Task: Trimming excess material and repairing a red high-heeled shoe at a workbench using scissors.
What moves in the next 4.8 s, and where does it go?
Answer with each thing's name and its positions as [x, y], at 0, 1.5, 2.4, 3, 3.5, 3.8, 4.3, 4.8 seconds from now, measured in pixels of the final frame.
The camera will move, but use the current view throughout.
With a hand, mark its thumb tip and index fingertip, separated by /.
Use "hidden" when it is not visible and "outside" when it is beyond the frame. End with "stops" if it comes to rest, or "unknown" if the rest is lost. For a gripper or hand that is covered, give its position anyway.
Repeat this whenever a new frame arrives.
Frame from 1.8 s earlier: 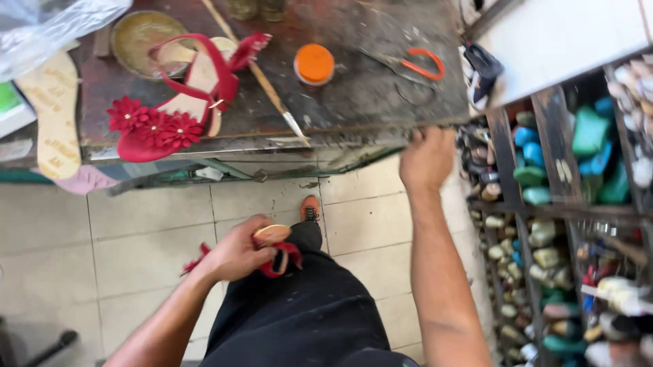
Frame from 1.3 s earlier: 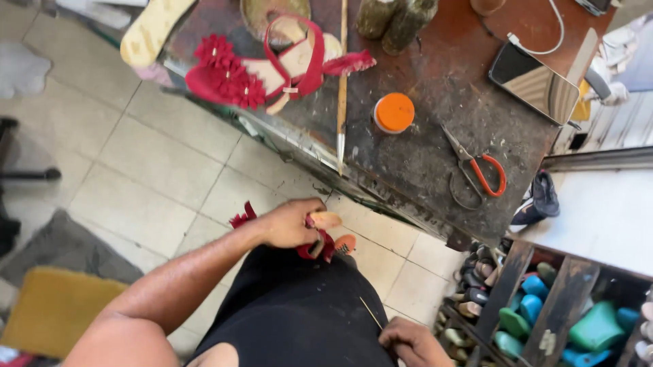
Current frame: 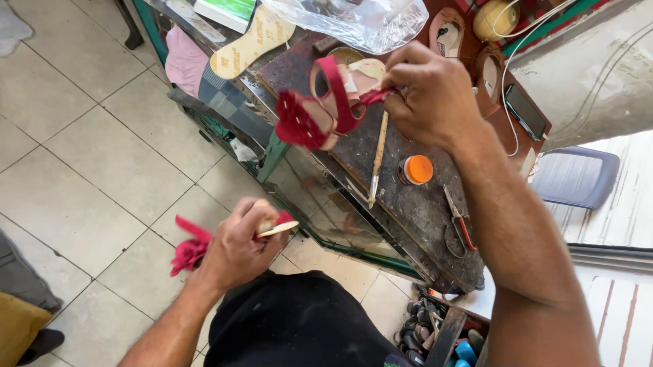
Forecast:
red flowered sandal: [219, 245] [404, 320] [401, 279] [438, 293] [426, 288] [400, 287] [397, 279] [401, 278]
red flowered sandal: [329, 104] [404, 280] [417, 253] [426, 254] [432, 260] [433, 257] stops
left hand: [286, 234]/[275, 224] [420, 321]/[423, 297] [431, 268]/[425, 249] [452, 290]/[432, 278] [448, 272]/[441, 261] [443, 268]/[440, 257] [442, 265]/[443, 251] [443, 266]/[443, 251]
right hand: [387, 91]/[385, 94] [428, 315]/[409, 284] [485, 240]/[490, 232] [453, 256]/[444, 248] [459, 243]/[446, 244] [454, 249]/[444, 243] [453, 248]/[446, 242] [455, 250]/[450, 243]

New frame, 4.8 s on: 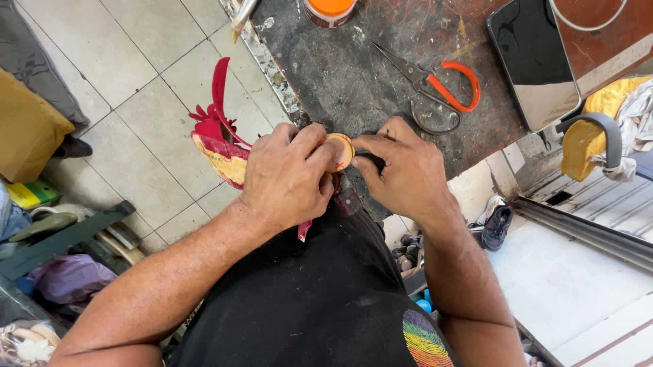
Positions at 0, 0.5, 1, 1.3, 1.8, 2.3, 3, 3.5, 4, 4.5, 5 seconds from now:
red flowered sandal: [345, 161] [342, 158] [266, 139] [263, 139] hidden hidden [264, 139] [261, 141] stops
thin pen refill stick: hidden hidden hidden hidden hidden hidden hidden [416, 149] [388, 163] [385, 160] [395, 161]
left hand: [326, 171]/[331, 150] [332, 168]/[331, 146] [334, 166]/[331, 150] [340, 165]/[331, 155] [334, 168]/[330, 153] [333, 170]/[331, 149] [333, 168]/[329, 151] stops
right hand: [356, 155]/[352, 143] [356, 152]/[353, 140] [401, 147]/[386, 137] [480, 169]/[437, 177] [382, 156]/[369, 158] [355, 146]/[359, 138] [354, 146]/[359, 137] [434, 127]/[404, 135] [380, 162]/[384, 160] [376, 159]/[383, 155] [389, 160]/[393, 158]

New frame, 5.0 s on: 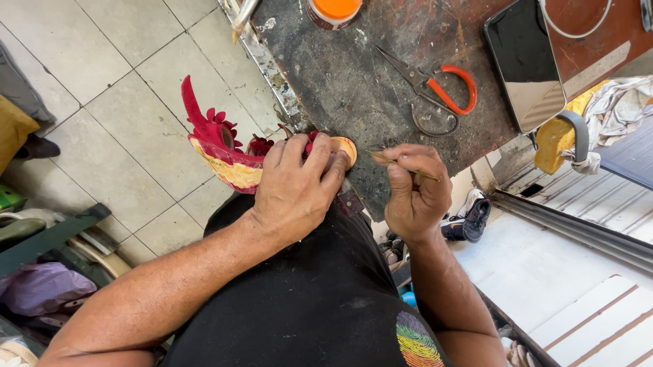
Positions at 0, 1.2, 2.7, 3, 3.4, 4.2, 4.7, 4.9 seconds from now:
thin pen refill stick: [402, 165] [393, 164] [365, 151] [360, 170] [358, 171] [359, 146] [361, 152] [361, 166]
right hand: [396, 165]/[400, 162] [386, 162]/[393, 161] [364, 151]/[367, 154] [363, 176]/[367, 180] [362, 177]/[368, 181] [357, 146]/[362, 150] [363, 154]/[367, 161] [364, 171]/[368, 177]

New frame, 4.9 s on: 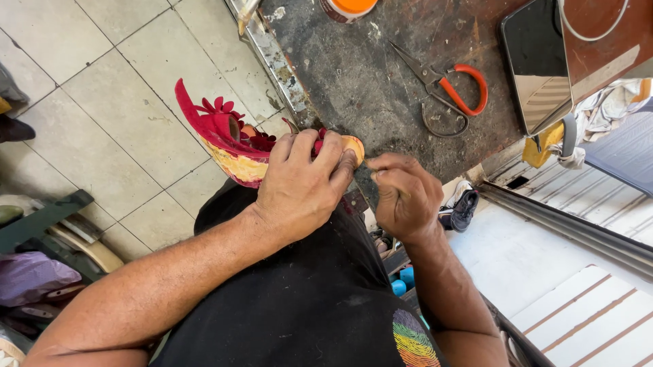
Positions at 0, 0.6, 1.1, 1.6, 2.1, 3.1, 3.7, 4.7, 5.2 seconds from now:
red flowered sandal: [245, 161] [247, 160] [249, 159] [307, 169] [282, 187] [238, 243] [272, 196] [360, 207] [348, 210]
red flowered sandal: [259, 140] [262, 141] [265, 143] [293, 160] [321, 178] [272, 205] [232, 118] [345, 171] [333, 174]
thin pen refill stick: [371, 168] [391, 171] hidden hidden hidden hidden [392, 189] [397, 165] [399, 153]
left hand: [347, 168]/[351, 152] [348, 168]/[353, 154] [344, 168]/[348, 158] [326, 175]/[313, 166] [297, 200]/[282, 181] [247, 219]/[254, 209] [323, 169]/[324, 151] [357, 184]/[357, 165] [340, 186]/[332, 163]
right hand: [375, 173]/[379, 179] [381, 166]/[383, 168] [358, 164]/[358, 143] [358, 163]/[358, 136] [333, 180]/[325, 166] [290, 215]/[310, 200] [349, 177]/[356, 159] [378, 169]/[371, 152] [351, 178]/[351, 154]

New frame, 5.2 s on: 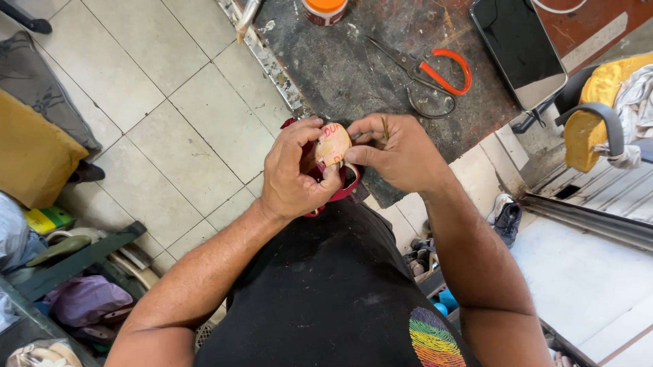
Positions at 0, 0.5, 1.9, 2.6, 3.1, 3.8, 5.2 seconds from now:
red flowered sandal: [342, 183] [322, 152] [285, 147] [290, 146] [285, 143] [284, 147] [283, 150]
red flowered sandal: [324, 151] [237, 135] [265, 197] [276, 202] [274, 192] [279, 199] [280, 197]
thin pen refill stick: [386, 128] [385, 136] [383, 151] [383, 148] [381, 147] [442, 111] [398, 126]
left hand: [331, 160]/[319, 136] [223, 119]/[206, 107] [352, 164]/[345, 149] [353, 155]/[347, 145] stops
right hand: [344, 155]/[342, 135] [354, 149]/[353, 139] [370, 148]/[368, 147] [368, 144]/[373, 144] [369, 143]/[372, 144] [465, 88]/[419, 120] [374, 124]/[379, 128]

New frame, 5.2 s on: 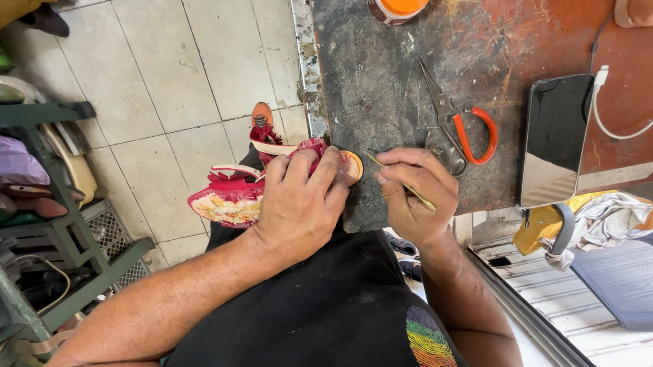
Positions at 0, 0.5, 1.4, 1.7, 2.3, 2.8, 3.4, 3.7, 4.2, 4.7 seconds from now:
thin pen refill stick: [402, 183] [383, 174] [401, 184] [402, 181] [394, 180] [373, 166] [369, 167] [367, 190] [379, 172] [360, 158]
right hand: [380, 168]/[383, 174] [370, 171]/[373, 178] [376, 169]/[378, 175] [376, 170]/[388, 179] [368, 169]/[376, 176] [362, 161]/[367, 172] [363, 165]/[365, 178] [356, 186]/[363, 192] [359, 165]/[362, 171] [358, 154]/[360, 163]

